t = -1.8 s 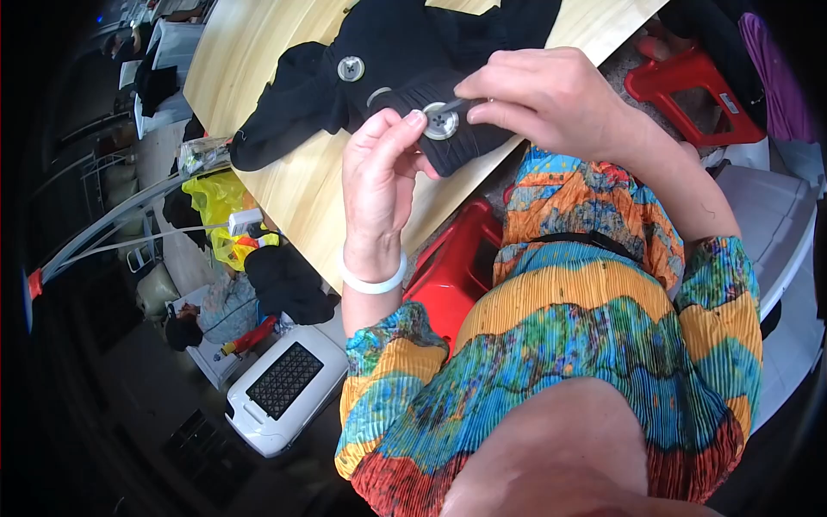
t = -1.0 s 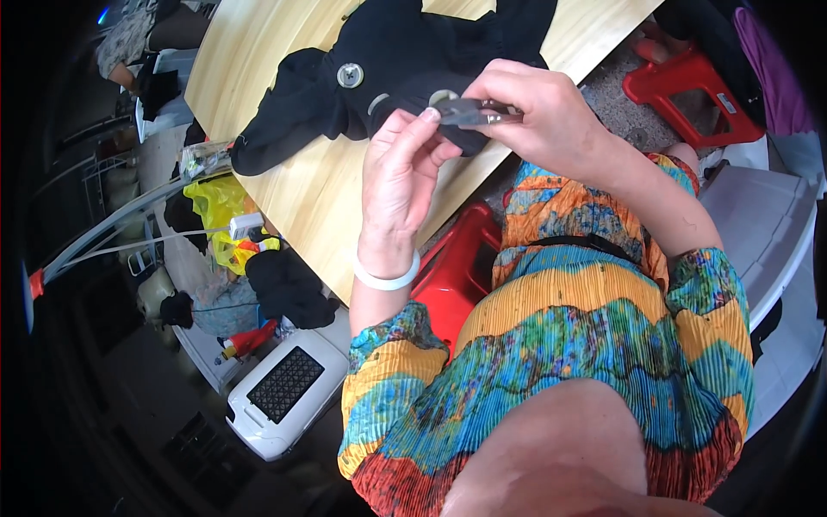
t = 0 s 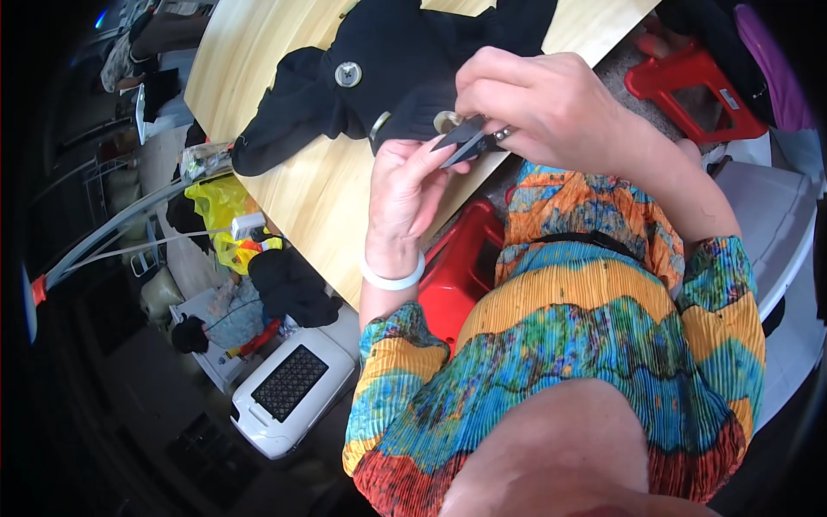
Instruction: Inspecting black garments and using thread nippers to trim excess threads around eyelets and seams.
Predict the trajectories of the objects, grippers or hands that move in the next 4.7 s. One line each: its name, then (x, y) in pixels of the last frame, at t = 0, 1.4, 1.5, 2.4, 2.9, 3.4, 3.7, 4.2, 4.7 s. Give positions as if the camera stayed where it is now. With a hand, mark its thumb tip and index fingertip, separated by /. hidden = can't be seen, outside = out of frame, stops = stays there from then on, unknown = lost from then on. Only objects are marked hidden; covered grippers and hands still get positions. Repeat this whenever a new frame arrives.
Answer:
thread nippers: (473, 138) (506, 139) (502, 141) (511, 126) (471, 142) (501, 127) (487, 135) (548, 93) (491, 85)
left hand: (438, 138)/(456, 133) (444, 160)/(430, 127) (447, 160)/(431, 127) (417, 150)/(418, 123) (439, 161)/(439, 123) (410, 145)/(422, 119) (416, 151)/(422, 123) (412, 147)/(423, 122) (440, 150)/(442, 120)
right hand: (490, 116)/(487, 105) (514, 155)/(503, 131) (513, 157)/(502, 133) (510, 149)/(504, 129) (495, 130)/(470, 113) (494, 144)/(505, 116) (496, 131)/(496, 115) (505, 116)/(518, 96) (490, 90)/(497, 72)

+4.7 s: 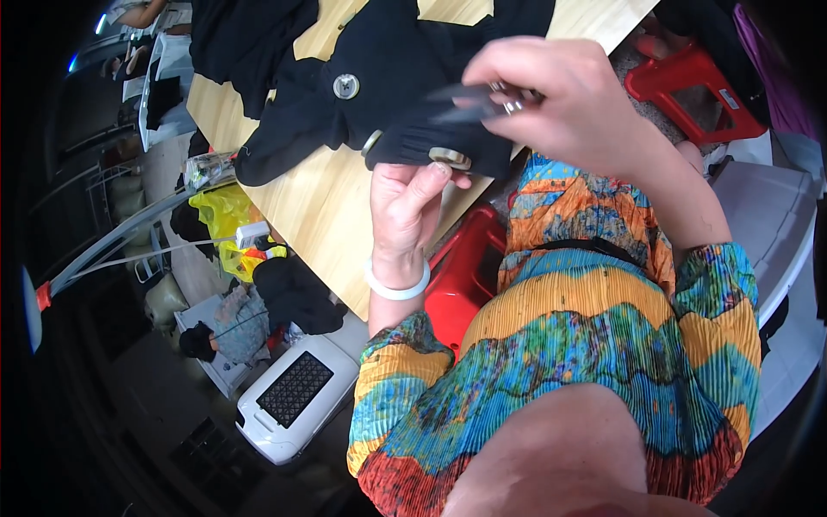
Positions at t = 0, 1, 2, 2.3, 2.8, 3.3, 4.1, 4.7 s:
thread nippers: (488, 101) (497, 146) (523, 146) (535, 114) (540, 122) (727, 83) (649, 102) (655, 113)
black buttoned cardigan: (392, 80) (393, 79) (394, 77) (399, 71) (387, 102) (331, 125) (335, 27) outside
left hand: (440, 164)/(441, 134) (436, 167)/(427, 137) (403, 151)/(425, 140) (410, 138)/(432, 131) (508, 168)/(505, 138) (354, 72)/(329, 66) (101, 100)/(104, 86) unknown
right hand: (488, 106)/(494, 88) (503, 158)/(502, 142) (497, 176)/(494, 123) (511, 122)/(519, 102) (513, 147)/(520, 134) (696, 80)/(698, 65) (642, 112)/(639, 92) (653, 118)/(647, 112)

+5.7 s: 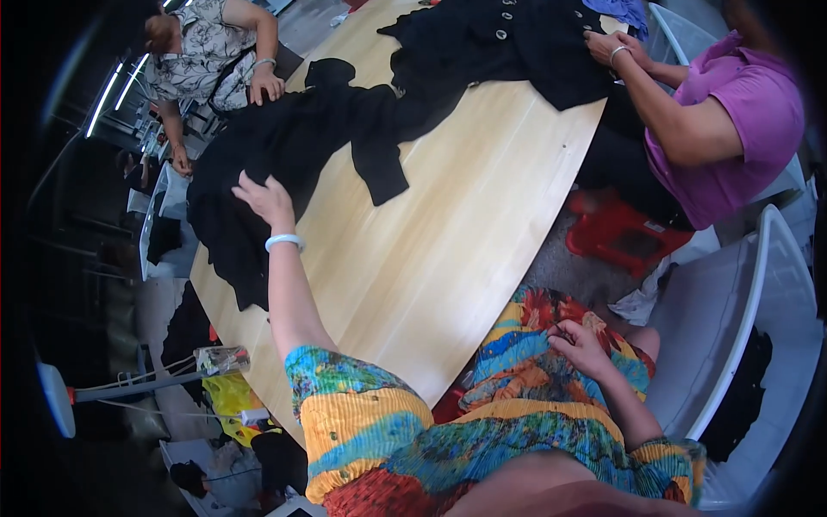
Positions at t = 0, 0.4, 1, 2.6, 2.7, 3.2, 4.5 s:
thread nippers: (558, 333) (585, 361) hidden hidden hidden hidden hidden
black buttoned cardigan: (278, 162) (292, 173) (693, 441) stops
black buttoned cardigan: hidden hidden (724, 407) (752, 405) (758, 408) (697, 381) (320, 378)
left hand: (269, 178)/(245, 170) (339, 221)/(328, 203) (722, 348)/(731, 345) (727, 350)/(737, 332) (721, 351)/(725, 333) (649, 291)/(666, 287) (214, 363)/(210, 351)
right hand: (550, 340)/(549, 337) (581, 367)/(581, 359) (757, 411)/(754, 407) (773, 349)/(773, 344) (769, 359)/(773, 352) (663, 413)/(676, 410) (313, 433)/(337, 354)

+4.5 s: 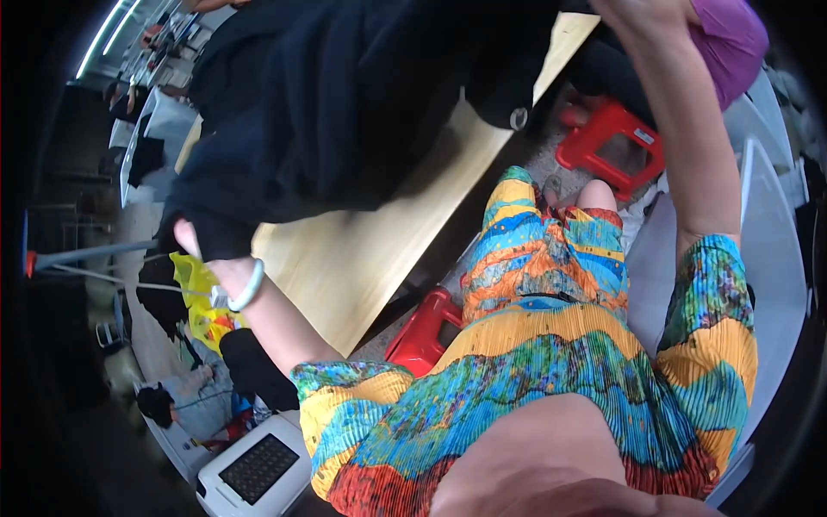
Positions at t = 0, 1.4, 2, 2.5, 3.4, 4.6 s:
thread nippers: hidden (505, 57) (479, 129) (444, 222) (463, 179) (483, 188)
black buttoned cardigan: (355, 103) (381, 129) (348, 159) (360, 166) (378, 168) (388, 165)
left hand: (194, 182)/(194, 161) (335, 144)/(345, 137) (391, 146)/(411, 151) (408, 209)/(408, 186) (422, 216)/(428, 202) (422, 226)/(423, 200)

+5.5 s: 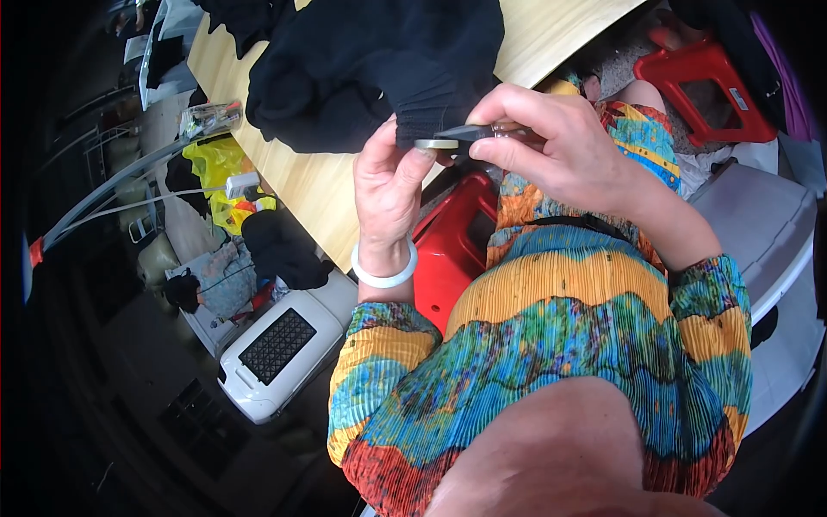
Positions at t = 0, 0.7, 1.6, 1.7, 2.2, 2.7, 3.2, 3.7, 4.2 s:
thread nippers: (481, 132) (464, 67) (399, 37) (381, 47) (456, 19) (476, 49) (456, 117) (489, 107) (462, 160)
black buttoned cardigan: (368, 67) (365, 76) (322, 88) (314, 92) (356, 80) (358, 82) (368, 71) (369, 73) (364, 84)
left hand: (425, 154)/(422, 121) (313, 107)/(343, 70) (392, 116)/(347, 103) (412, 113)/(360, 96) (402, 145)/(410, 93) (375, 105)/(399, 84) (408, 123)/(423, 115) (385, 159)/(383, 105) (400, 178)/(385, 127)
right hand: (483, 150)/(488, 133) (457, 97)/(429, 65) (377, 66)/(373, 40) (363, 72)/(361, 42) (426, 49)/(444, 49) (433, 93)/(417, 43) (458, 102)/(447, 93) (499, 128)/(490, 99) (476, 180)/(472, 165)

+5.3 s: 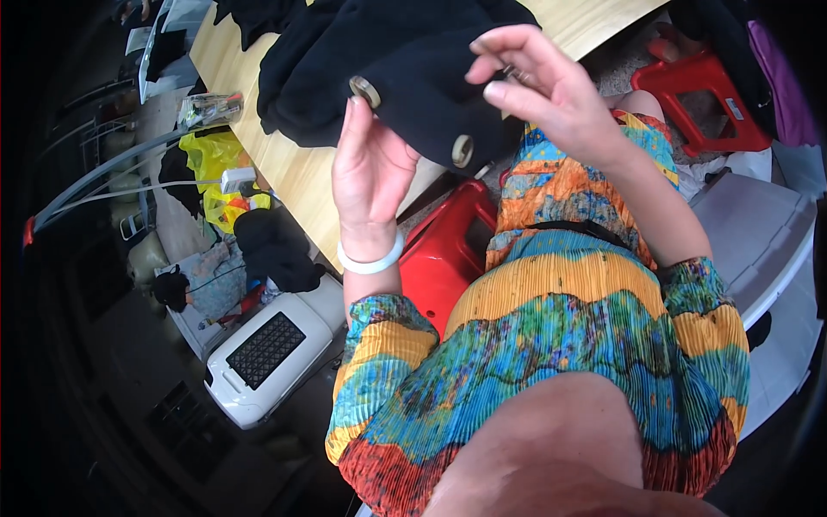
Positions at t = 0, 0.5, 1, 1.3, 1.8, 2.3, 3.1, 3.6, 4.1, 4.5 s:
thread nippers: (509, 75) (468, 23) (468, 53) (479, 44) (471, 70) (512, 45) (492, 54) (481, 121) (471, 119) (490, 75)
black buttoned cardigan: (394, 71) (370, 70) (370, 67) (367, 73) (380, 69) (387, 73) (385, 71) (390, 64) (390, 64) hidden
left hand: (349, 101)/(376, 69) (380, 104)/(405, 82) (401, 117)/(392, 83) (414, 107)/(419, 77) (400, 98)/(417, 82) (371, 118)/(397, 74) (393, 117)/(414, 77) (376, 131)/(394, 82) (395, 127)/(403, 87) unknown
right hand: (492, 90)/(477, 48) (435, 61)/(432, 29) (443, 90)/(427, 40) (443, 77)/(439, 35) (445, 81)/(438, 61) (476, 66)/(472, 49) (471, 65)/(469, 41) (479, 144)/(483, 117) (469, 138)/(474, 115) (474, 94)/(481, 80)

